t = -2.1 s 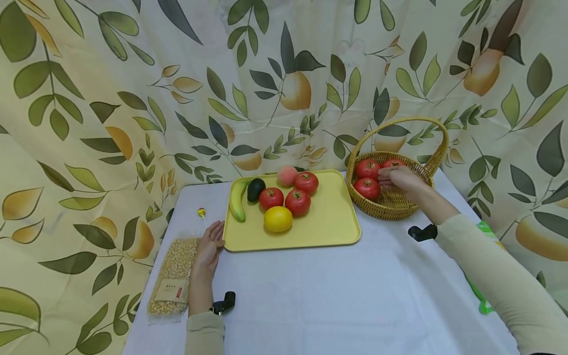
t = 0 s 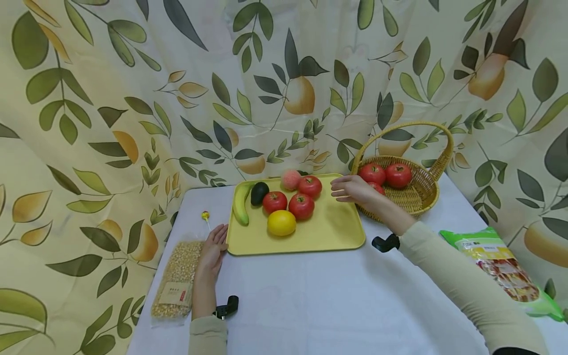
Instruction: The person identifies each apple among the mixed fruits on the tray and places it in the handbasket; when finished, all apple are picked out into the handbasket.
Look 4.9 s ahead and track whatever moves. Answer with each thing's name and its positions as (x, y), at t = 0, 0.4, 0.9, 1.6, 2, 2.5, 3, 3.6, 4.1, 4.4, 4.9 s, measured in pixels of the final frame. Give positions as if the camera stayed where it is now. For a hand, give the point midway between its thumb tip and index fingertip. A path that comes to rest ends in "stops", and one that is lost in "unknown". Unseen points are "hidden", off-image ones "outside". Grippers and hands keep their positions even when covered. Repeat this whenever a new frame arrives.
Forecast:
red apple: (301, 206) (301, 206) (301, 206) (301, 206) (300, 206) (300, 206) (302, 206) (305, 202) (307, 199) (309, 197) (312, 194)
right hand: (342, 186) (336, 188) (329, 191) (321, 197) (316, 199) (314, 200) (318, 198) (322, 192) (324, 190) (326, 188) (329, 184)

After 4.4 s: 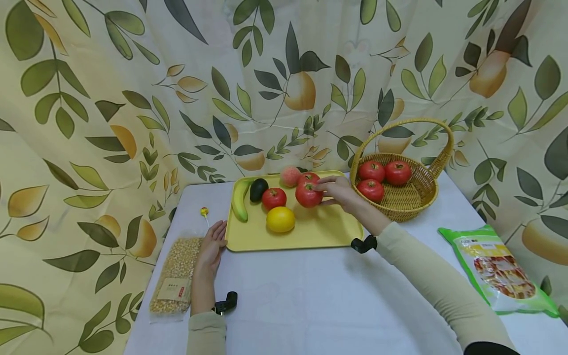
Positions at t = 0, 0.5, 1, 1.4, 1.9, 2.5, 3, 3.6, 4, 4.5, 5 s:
red apple: (309, 194) (312, 191) (316, 189) (321, 187) (327, 184) (336, 182) (346, 180) (360, 180) (372, 182) (382, 187) (390, 191)
right hand: (326, 185) (329, 182) (333, 180) (337, 177) (343, 175) (352, 173) (362, 170) (376, 170) (387, 171) (396, 174) (405, 176)

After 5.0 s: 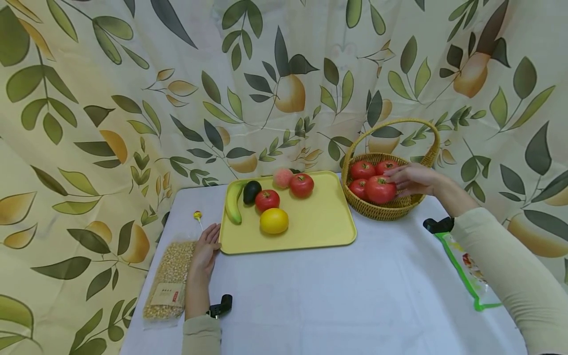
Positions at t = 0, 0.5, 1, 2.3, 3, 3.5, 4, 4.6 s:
right hand: (394, 175) (396, 180) (396, 181) (397, 184) (390, 187) (390, 190) (391, 183) (384, 171)

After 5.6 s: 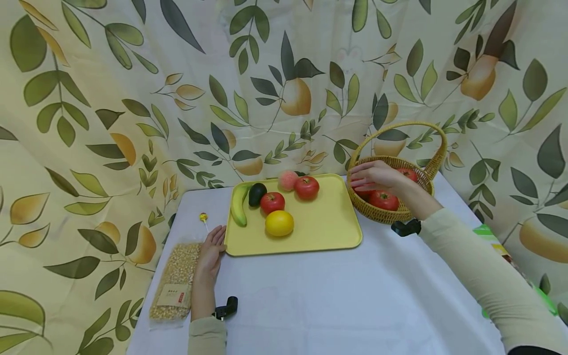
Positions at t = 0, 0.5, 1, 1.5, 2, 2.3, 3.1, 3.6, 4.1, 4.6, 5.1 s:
right hand: (361, 173) (346, 175) (336, 175) (333, 178) (327, 181) (324, 185) (322, 183) (323, 184) (329, 181) (330, 181) (334, 179)

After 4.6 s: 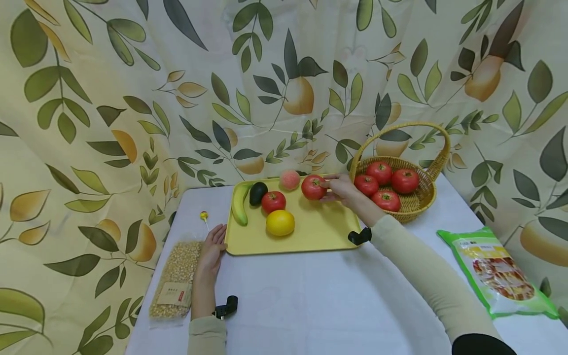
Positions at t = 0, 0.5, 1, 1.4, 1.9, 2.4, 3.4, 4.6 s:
red apple: (314, 187) (317, 186) (325, 184) (333, 183) (343, 183) (352, 182) (375, 182) (402, 184)
right hand: (332, 181) (336, 179) (343, 177) (352, 175) (361, 175) (371, 174) (395, 173) (420, 176)

